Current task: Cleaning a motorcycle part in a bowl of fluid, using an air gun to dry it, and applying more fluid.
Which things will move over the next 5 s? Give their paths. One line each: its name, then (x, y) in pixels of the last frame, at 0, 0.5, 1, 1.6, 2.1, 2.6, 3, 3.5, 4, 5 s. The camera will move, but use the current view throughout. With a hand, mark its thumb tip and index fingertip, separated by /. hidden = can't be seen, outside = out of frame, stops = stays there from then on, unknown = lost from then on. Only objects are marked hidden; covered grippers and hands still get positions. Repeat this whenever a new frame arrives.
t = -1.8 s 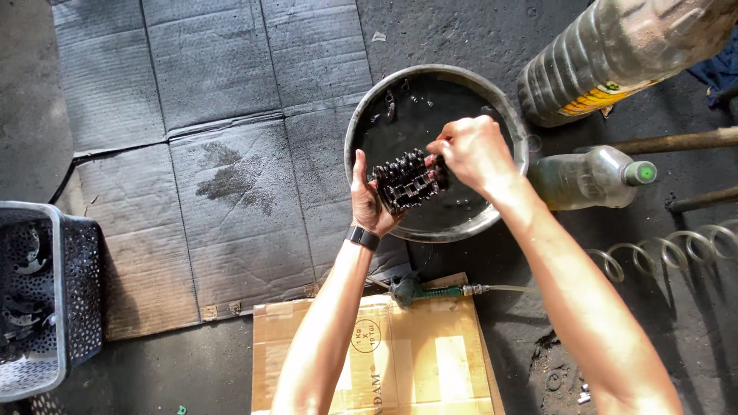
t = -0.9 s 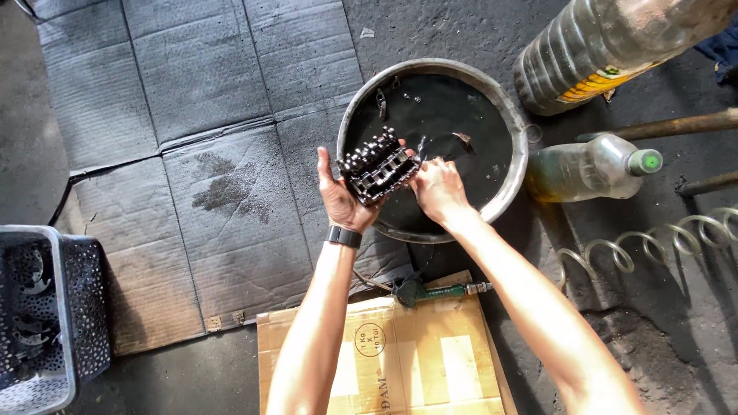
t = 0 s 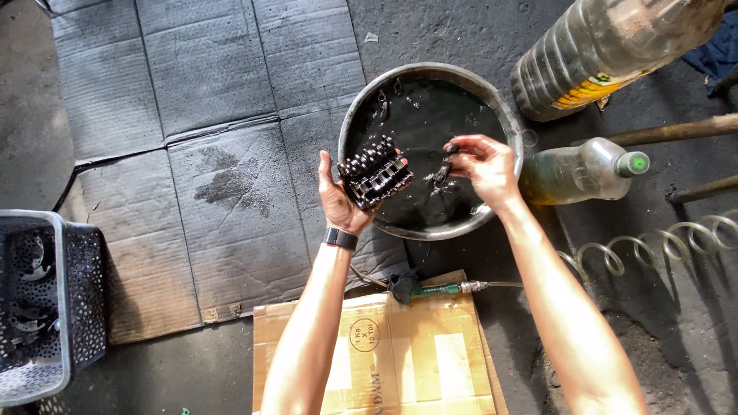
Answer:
bunch of metal engine parts and springs: (375, 174) (384, 178) (385, 175) (387, 176) (387, 176) (387, 177) (393, 179) (397, 182) (403, 180) (415, 182)
left hand: (318, 153)/(376, 138) (330, 151)/(389, 143) (331, 149)/(382, 134) (334, 149)/(389, 138) (335, 151)/(385, 139) (335, 153)/(388, 143) (338, 154)/(388, 142) (338, 161)/(393, 153) (334, 161)/(405, 159) (414, 169)/(418, 156)
right hand: (449, 161)/(448, 146) (429, 157)/(432, 146) (460, 162)/(466, 145) (449, 148)/(462, 158) (462, 150)/(479, 139) (468, 137)/(476, 117) (462, 130)/(466, 131) (436, 164)/(441, 164) (389, 215)/(432, 146) (448, 175)/(420, 163)

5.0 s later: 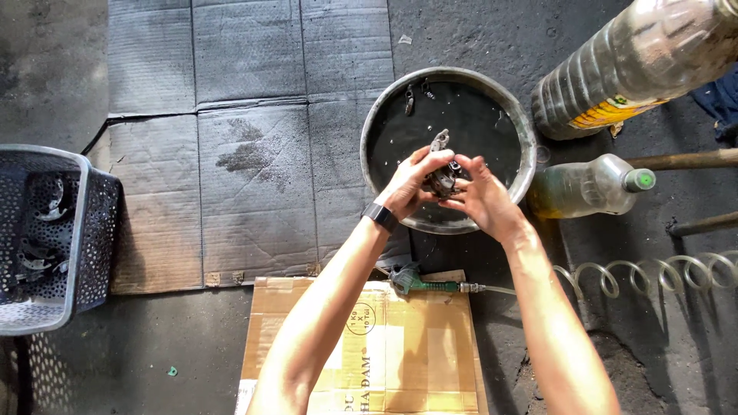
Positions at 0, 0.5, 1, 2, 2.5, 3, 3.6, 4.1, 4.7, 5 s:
bunch of metal engine parts and springs: (442, 171) (430, 164) (431, 169) (429, 144) (390, 78) (278, 138) (290, 140) (293, 135) (300, 131) (299, 135)
green air blow gun with coiled hose: (416, 282) (416, 282) (416, 282) (409, 272) (427, 272) (362, 195) (361, 186) (350, 186) (344, 178) (344, 166)
left hand: (444, 156)/(445, 150) (431, 147)/(426, 146) (436, 145)/(423, 145) (453, 155)/(415, 131) (405, 122)/(386, 44) (303, 166)/(273, 117) (310, 162)/(278, 117) (316, 161)/(283, 114) (327, 161)/(293, 112) (325, 164)/(282, 99)
right hand: (476, 164)/(447, 155) (430, 181)/(433, 153) (445, 189)/(452, 156) (426, 283)/(422, 271) (438, 289)/(430, 241) (345, 210)/(369, 219) (347, 196)/(365, 209) (336, 199)/(354, 214) (329, 189)/(347, 211) (329, 178)/(343, 198)

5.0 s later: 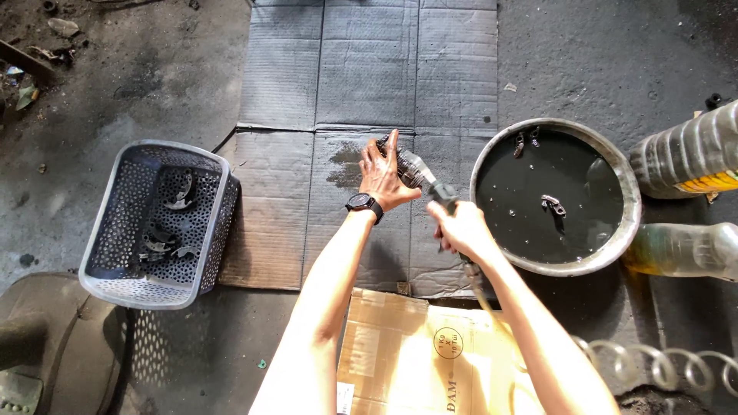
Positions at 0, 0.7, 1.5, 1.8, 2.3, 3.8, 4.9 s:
bunch of metal engine parts and springs: (399, 163) (413, 163) (400, 157) (395, 151) (392, 153) (376, 160) (375, 159)
green air blow gun with coiled hose: (444, 197) (450, 183) (463, 213) (459, 228) (467, 225) (446, 212) (458, 209)
left hand: (417, 192)/(392, 128) (434, 199)/(405, 128) (417, 186)/(392, 127) (416, 166)/(385, 129) (411, 159)/(378, 130) (385, 125)/(386, 146) (392, 156)/(363, 139)
right hand: (429, 207)/(438, 227) (434, 190)/(440, 213) (452, 225)/(467, 249) (450, 237)/(469, 237) (455, 231)/(471, 234) (440, 217)/(453, 219) (449, 214)/(467, 217)

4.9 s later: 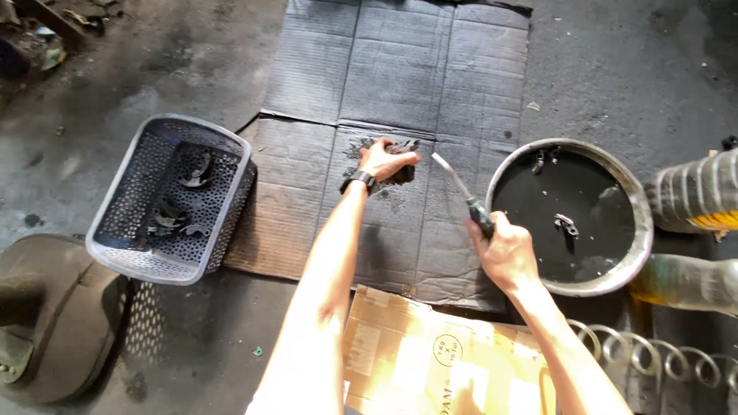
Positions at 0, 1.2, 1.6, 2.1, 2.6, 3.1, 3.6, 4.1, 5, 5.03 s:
bunch of metal engine parts and springs: (398, 163) (400, 179) (401, 170) (395, 160) (398, 163) (399, 169) (398, 165) (397, 156) (506, 155) (510, 158)
green air blow gun with coiled hose: (481, 218) (464, 208) (462, 214) (460, 226) (460, 222) (452, 203) (456, 214) (468, 216) (556, 332) (556, 332)
left hand: (415, 162)/(388, 143) (415, 170)/(409, 157) (407, 156)/(412, 157) (395, 141)/(401, 157) (395, 142)/(406, 147) (401, 150)/(411, 151) (398, 146)/(409, 149) (391, 134)/(397, 146) (522, 158)/(501, 127) (528, 164)/(507, 131)
right hand: (468, 223)/(486, 229) (451, 215)/(468, 223) (449, 223)/(468, 227) (448, 233)/(468, 241) (449, 232)/(466, 239) (441, 214)/(461, 214) (443, 225)/(463, 228) (454, 224)/(470, 231) (652, 332)/(674, 342) (665, 332)/(698, 344)

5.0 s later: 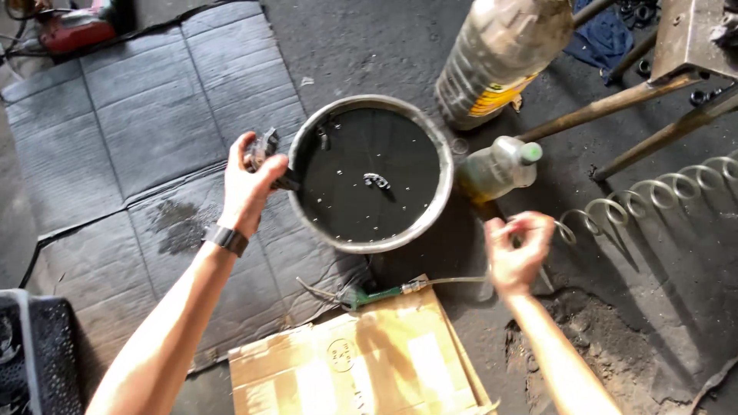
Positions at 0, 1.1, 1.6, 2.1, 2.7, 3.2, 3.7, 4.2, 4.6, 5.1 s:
bunch of metal engine parts and springs: (270, 159) (387, 192) (388, 193) (385, 191) (376, 190) (378, 188) (391, 191) (378, 187) (383, 187) (389, 190)
small plastic bottle with green cap: (497, 169) (522, 175) (543, 170) (560, 168) (555, 194) (552, 190) (533, 169) (550, 188) (541, 188) (533, 176)
left hand: (281, 158)/(256, 134) (406, 216)/(363, 155) (406, 217)/(363, 155) (402, 215)/(358, 155) (396, 206)/(340, 158) (398, 207)/(344, 156) (412, 212)/(364, 150) (400, 205)/(354, 159) (403, 206)/(360, 157) (410, 211)/(371, 157)
right hand: (479, 223)/(501, 219) (494, 180)/(483, 150) (512, 176)/(512, 161) (526, 179)/(520, 161) (528, 193)/(521, 179) (521, 194)/(514, 180) (505, 181)/(494, 155) (524, 192)/(516, 175) (519, 188)/(512, 177) (507, 176)/(504, 168)

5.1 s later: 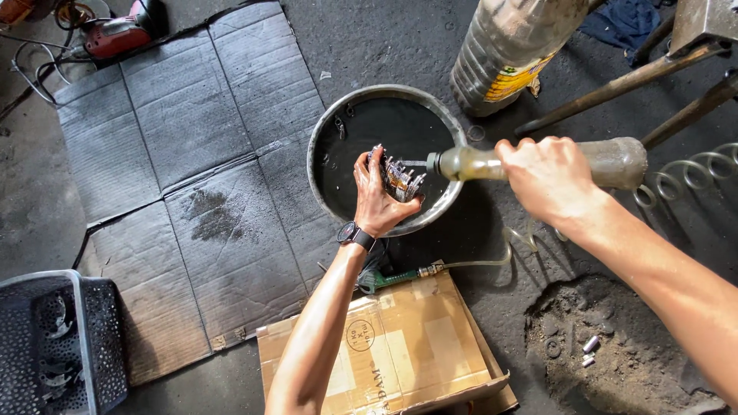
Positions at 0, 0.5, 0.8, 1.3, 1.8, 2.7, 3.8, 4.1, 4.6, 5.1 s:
bunch of metal engine parts and springs: (398, 179) (378, 172) (382, 177) (378, 174) (376, 170) (377, 169) (392, 115) (382, 120) (373, 117) (371, 95)
green air blow gun with coiled hose: (381, 281) (381, 281) (381, 281) (381, 281) (381, 281) (381, 281) (381, 281) (372, 277) (369, 272) (343, 290)
small plastic bottle with green cap: (542, 164) (555, 179) (548, 179) (554, 181) (542, 197) (556, 189) (502, 125) stops
left hand: (419, 200)/(379, 146) (387, 168)/(370, 148) (387, 175)/(378, 151) (377, 165)/(380, 148) (372, 146)/(377, 154) (368, 162)/(376, 149) (409, 153)/(368, 64) (404, 159)/(357, 69) (397, 158)/(345, 66) (413, 140)/(348, 49)
right hand: (517, 165)/(515, 156) (534, 180)/(525, 165) (526, 181)/(523, 171) (528, 182)/(526, 174) (520, 198)/(515, 186) (536, 190)/(528, 177) (462, 236)/(467, 232) (397, 297)/(394, 279) (390, 282)/(390, 270) (339, 304)/(334, 299)

